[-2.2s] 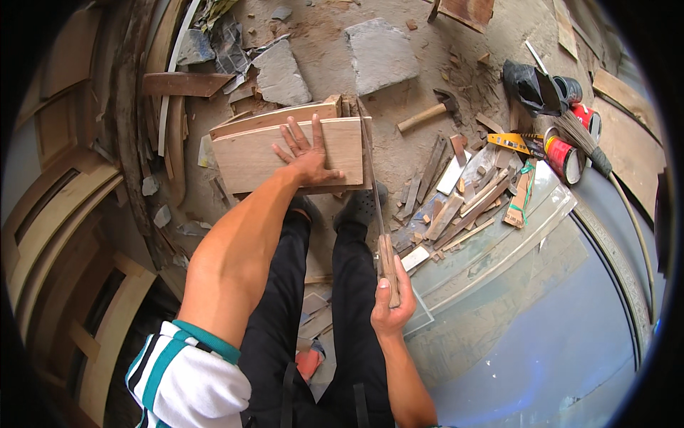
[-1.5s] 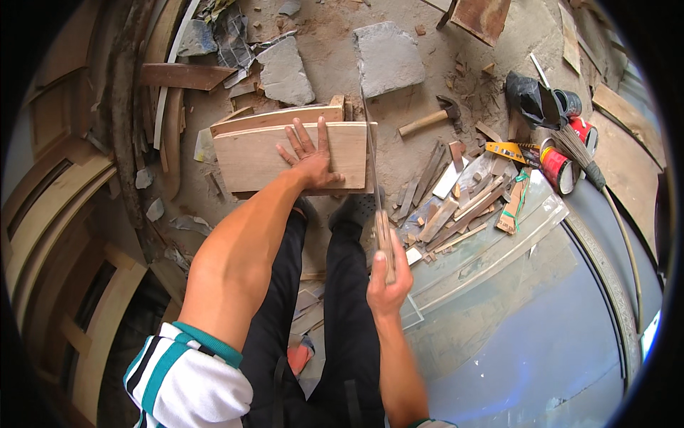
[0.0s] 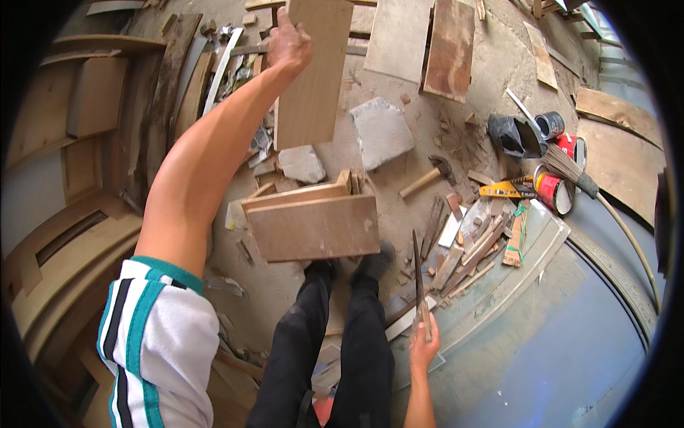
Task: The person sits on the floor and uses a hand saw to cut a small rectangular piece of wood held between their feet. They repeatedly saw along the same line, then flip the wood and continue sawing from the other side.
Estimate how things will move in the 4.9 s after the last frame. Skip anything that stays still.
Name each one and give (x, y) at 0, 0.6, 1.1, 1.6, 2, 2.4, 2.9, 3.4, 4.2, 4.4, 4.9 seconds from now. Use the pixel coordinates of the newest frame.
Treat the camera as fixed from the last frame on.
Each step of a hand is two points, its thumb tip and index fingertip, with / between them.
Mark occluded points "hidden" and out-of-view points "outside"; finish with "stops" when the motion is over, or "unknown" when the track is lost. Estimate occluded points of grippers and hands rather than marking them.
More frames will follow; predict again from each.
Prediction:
hand saw with wooden handle: (420, 289) (401, 289) (400, 275) (400, 284) (406, 250) (399, 231) (393, 226) (405, 238) (371, 287) stops
light plywood board: (312, 66) (322, 28) (310, 46) hidden hidden hidden hidden hidden hidden hidden hidden
brown plywood board with a white spot: (313, 228) (313, 228) (315, 229) (312, 223) (315, 217) (316, 224) (314, 224) (315, 219) (326, 226) stops
left hand: (302, 19)/(278, 18) (325, 71)/(317, 45) (338, 249)/(327, 204) (335, 228)/(327, 190) (274, 223)/(244, 231) (278, 224)/(247, 223) (273, 224)/(250, 226) (286, 219)/(257, 206) (354, 188)/(348, 177) stops
right hand: (420, 325)/(429, 315) (402, 324)/(409, 316) (392, 314)/(400, 305) (395, 320)/(406, 308) (383, 272)/(388, 261) (374, 241)/(384, 234) (371, 241)/(378, 233) (383, 261)/(397, 250) (373, 325)/(383, 304) (367, 324)/(380, 304) (368, 330)/(379, 310)

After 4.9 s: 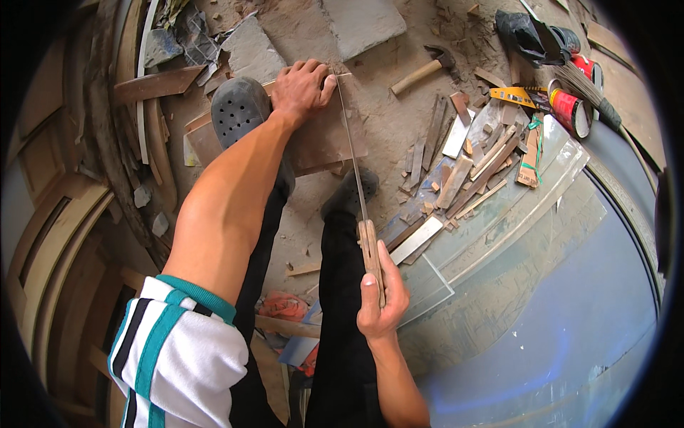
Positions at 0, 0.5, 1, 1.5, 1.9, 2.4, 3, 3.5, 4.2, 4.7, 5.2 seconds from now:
hand saw with wooden handle: (361, 203) (366, 197) (367, 197) (363, 182) (364, 170) (361, 164) (355, 135) (357, 135) (350, 107) (352, 139) (342, 102)
right hand: (368, 275)/(381, 243) (378, 273)/(389, 240) (384, 277)/(394, 245) (380, 266)/(393, 228) (377, 247)/(388, 212) (375, 239)/(386, 204) (366, 193)/(372, 168) (372, 195)/(377, 174) (362, 171)/(369, 154) (369, 196)/(372, 178) (360, 135)/(362, 159)

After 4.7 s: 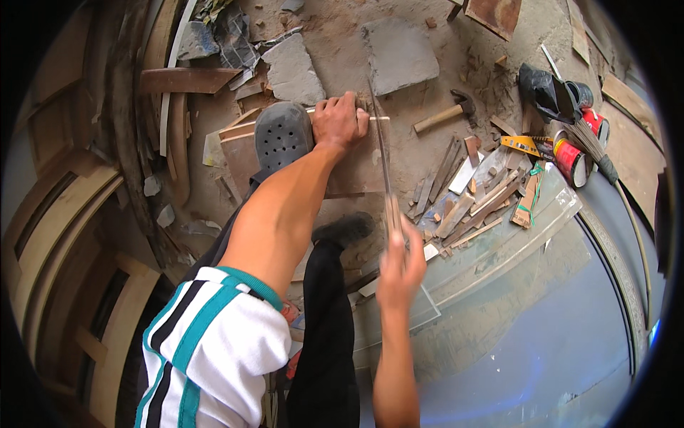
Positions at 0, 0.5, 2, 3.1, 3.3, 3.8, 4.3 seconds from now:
hand saw with wooden handle: (387, 184) (385, 151) (387, 205) (389, 226) (387, 161) (382, 187) (387, 234)
right hand: (395, 237)/(397, 219) (397, 184)/(391, 202) (396, 247)/(382, 276) (393, 253)/(385, 273) (390, 208)/(384, 231) (392, 230)/(382, 254) (388, 266)/(380, 287)

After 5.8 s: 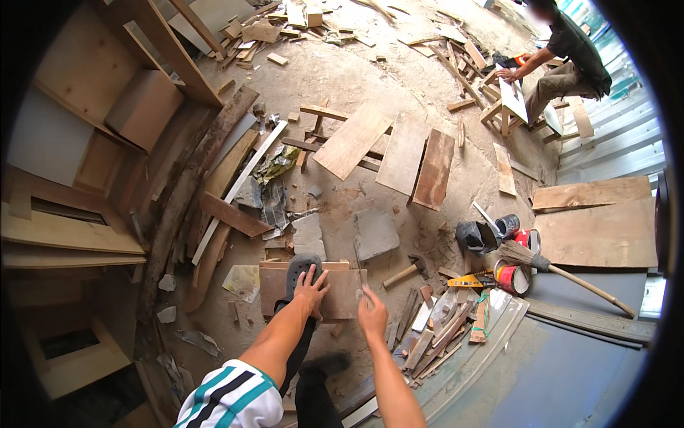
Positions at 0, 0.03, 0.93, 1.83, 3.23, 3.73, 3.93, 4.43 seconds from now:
hand saw with wooden handle: (363, 287) (361, 277) (362, 313) (364, 339) (364, 346) (374, 343) (367, 324) (367, 335)
left hand: (319, 320)/(329, 283) (318, 320)/(329, 284) (330, 301)/(324, 289) (325, 296)/(321, 286) stops
right hand: (362, 298)/(366, 287) (361, 292)/(365, 282) (361, 341)/(364, 325) (362, 372)/(365, 353) (363, 384)/(366, 364) (368, 384)/(373, 368) (368, 361)/(374, 342) (369, 373)/(374, 352)

